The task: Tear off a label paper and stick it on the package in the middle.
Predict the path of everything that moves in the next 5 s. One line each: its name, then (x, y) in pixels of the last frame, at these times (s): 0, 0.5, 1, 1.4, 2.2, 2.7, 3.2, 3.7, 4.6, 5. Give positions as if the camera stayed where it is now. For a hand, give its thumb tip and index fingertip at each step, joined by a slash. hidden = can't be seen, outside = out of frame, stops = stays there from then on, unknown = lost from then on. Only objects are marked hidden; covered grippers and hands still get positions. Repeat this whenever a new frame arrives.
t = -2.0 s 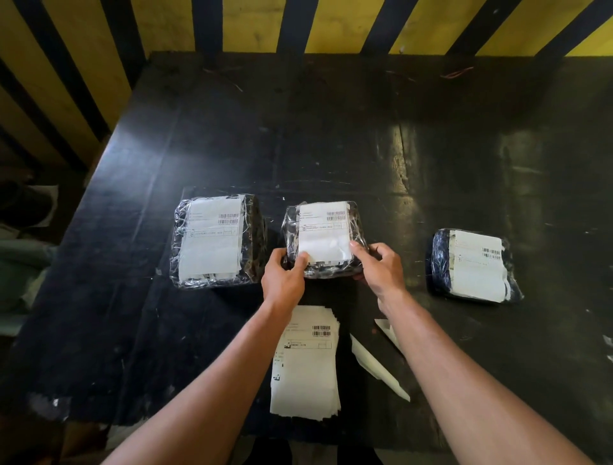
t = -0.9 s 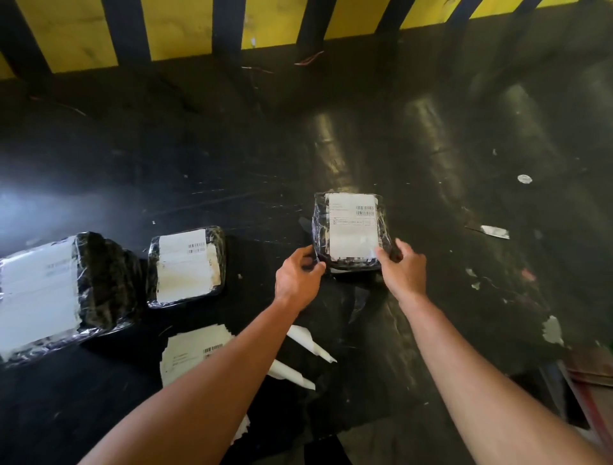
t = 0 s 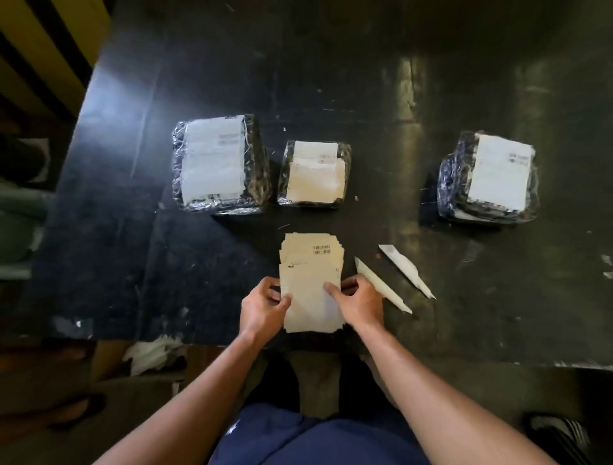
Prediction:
white barcode shipping label: (312, 275) (324, 267) (332, 268) (330, 253) (309, 261) (309, 266) (329, 233) (364, 271) (307, 232) (293, 211)
white label backing sheet: hidden hidden hidden hidden hidden hidden hidden hidden (350, 239) (368, 226)
left hand: (289, 293)/(281, 286) (293, 282)/(283, 275) (299, 285)/(280, 272) (295, 249)/(297, 254) (299, 240)/(309, 234) (304, 240)/(310, 242) (307, 227)/(299, 207) (330, 237)/(331, 232) (271, 226)/(280, 226) (244, 216)/(251, 216)
right hand: (325, 283)/(342, 286) (339, 284)/(344, 286) (350, 282)/(351, 283) (349, 268)/(349, 273) (362, 218)/(354, 226) (361, 228)/(355, 236) (349, 228)/(347, 236) (336, 231)/(332, 234) (378, 232)/(373, 232) (414, 237)/(411, 234)

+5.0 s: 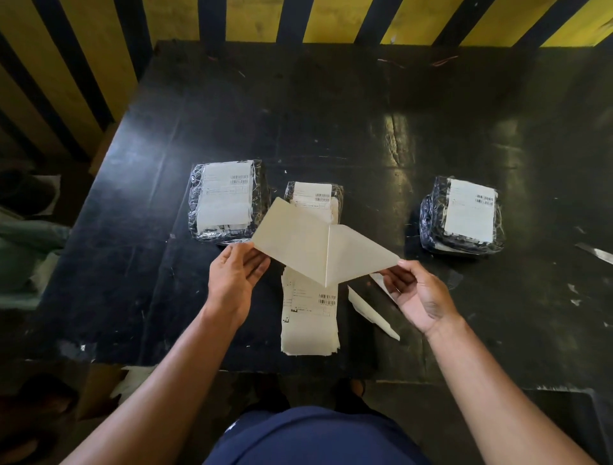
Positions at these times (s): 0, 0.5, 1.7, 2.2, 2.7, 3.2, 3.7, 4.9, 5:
white barcode shipping label: (292, 240) (276, 236) (326, 260) (339, 259) (326, 236) (322, 209) (335, 209) (330, 211) (330, 210)
white label backing sheet: (356, 254) (423, 273) (370, 278) stops
left hand: (250, 243)/(256, 243) (249, 233)/(256, 234) (299, 253)/(306, 253) (290, 237)/(299, 243) (314, 235)/(316, 238) (303, 202)/(301, 203) (315, 205)/(312, 205) (316, 202)/(307, 206) (316, 203)/(299, 204)
right hand: (396, 263)/(393, 260) (439, 255)/(439, 263) (332, 286)/(346, 284) (359, 262)/(361, 264) (356, 243)/(357, 246) (340, 211)/(341, 214) (352, 208)/(354, 211) (345, 209)/(348, 211) (344, 207)/(354, 210)

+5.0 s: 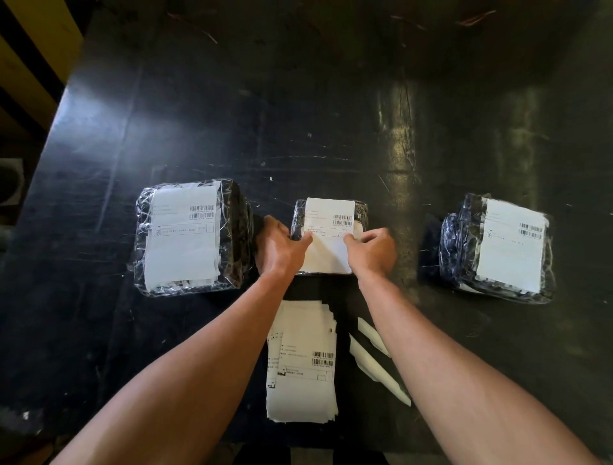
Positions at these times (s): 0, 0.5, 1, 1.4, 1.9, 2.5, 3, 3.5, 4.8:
small black plastic-wrapped package: (329, 235) (329, 235) (329, 235) (329, 235) (329, 235) (329, 235) (329, 235) (329, 235) (351, 228)
white barcode shipping label: (329, 235) (324, 232) (328, 234) (329, 236) (330, 236) (329, 235) (329, 235) (329, 235) (346, 226)
left hand: (309, 231)/(288, 232) (321, 266)/(317, 226) (319, 270)/(316, 228) (324, 278)/(317, 229) (321, 285)/(318, 229) (322, 301)/(327, 254) (318, 290)/(325, 245) (326, 263)/(330, 223) (323, 250)/(300, 230)
right hand: (346, 234)/(359, 237) (323, 230)/(330, 200) (329, 252)/(327, 219) (331, 270)/(332, 231) (334, 296)/(329, 254) (341, 298)/(340, 253) (341, 298)/(341, 250) (339, 299)/(344, 249) (373, 237)/(397, 215)

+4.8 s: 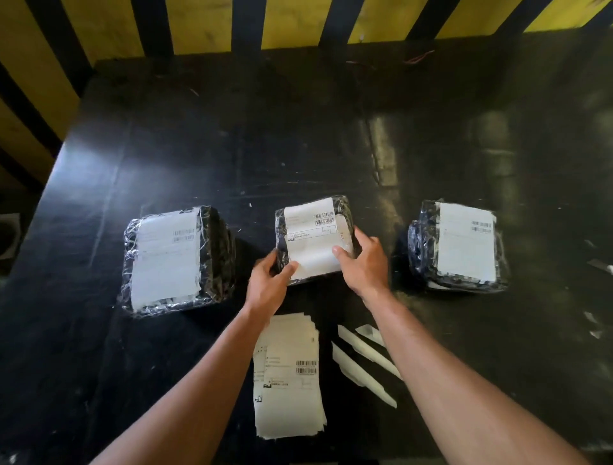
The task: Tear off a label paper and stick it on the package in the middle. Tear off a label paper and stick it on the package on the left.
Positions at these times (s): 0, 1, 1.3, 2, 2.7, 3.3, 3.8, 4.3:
small black plastic-wrapped package: (315, 239) (473, 245) stops
white barcode shipping label: (313, 239) (478, 242) (479, 248) stops
white barcode shipping label: (290, 382) (290, 382) (290, 382) (288, 385) (288, 384) (264, 388) (262, 393) (298, 435)
left hand: (294, 262)/(273, 247) (424, 280)/(404, 243) (324, 331)/(322, 307) (264, 390)/(252, 381) (262, 374)/(261, 356) (249, 369)/(258, 354) (252, 367)/(261, 355) (282, 387)/(279, 370)
right hand: (336, 245)/(357, 225) (499, 270)/(517, 245) (420, 311)/(425, 296) (305, 378)/(317, 385) (312, 380)/(311, 382) (314, 347)/(307, 358) (309, 351)/(304, 371) (280, 369)/(279, 382)

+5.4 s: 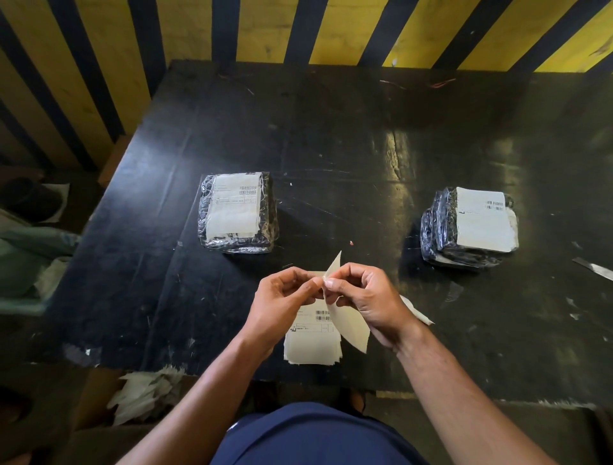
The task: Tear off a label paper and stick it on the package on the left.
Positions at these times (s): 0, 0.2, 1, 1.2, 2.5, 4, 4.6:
white barcode shipping label: (346, 309) (320, 275) (282, 253) (280, 257) (312, 265) (232, 203) (233, 204)
white label backing sheet: hidden (338, 291) (402, 273) (422, 269) hidden hidden hidden
left hand: (319, 279)/(322, 279) (305, 275)/(308, 281) (241, 250)/(248, 249) (259, 253)/(266, 253) (271, 252)/(291, 261) (217, 197)/(204, 195) (213, 204)/(208, 199)
right hand: (327, 279)/(325, 285) (339, 272)/(336, 279) (439, 273)/(440, 271) (437, 267)/(436, 273) (333, 276)/(336, 280) (252, 199)/(252, 202) (254, 201)/(265, 195)

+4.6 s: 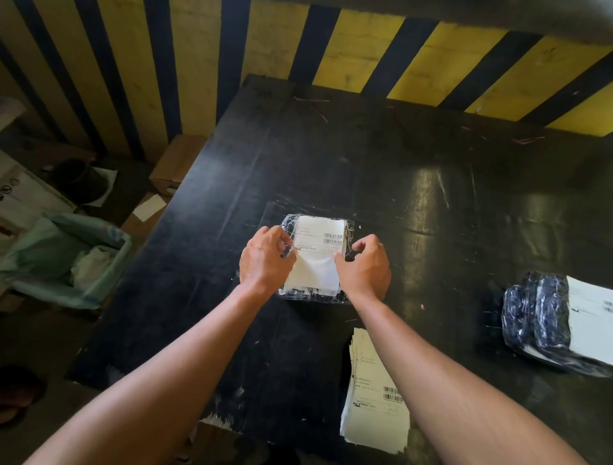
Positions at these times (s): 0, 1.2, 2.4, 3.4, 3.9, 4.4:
left hand: (295, 250)/(290, 244) (309, 283)/(301, 246) (317, 315)/(320, 275) (305, 290)/(310, 249) (314, 269)/(317, 232) (325, 248)/(330, 215)
right hand: (338, 253)/(353, 251) (334, 271)/(344, 235) (325, 308)/(333, 266) (318, 309)/(332, 263) stops

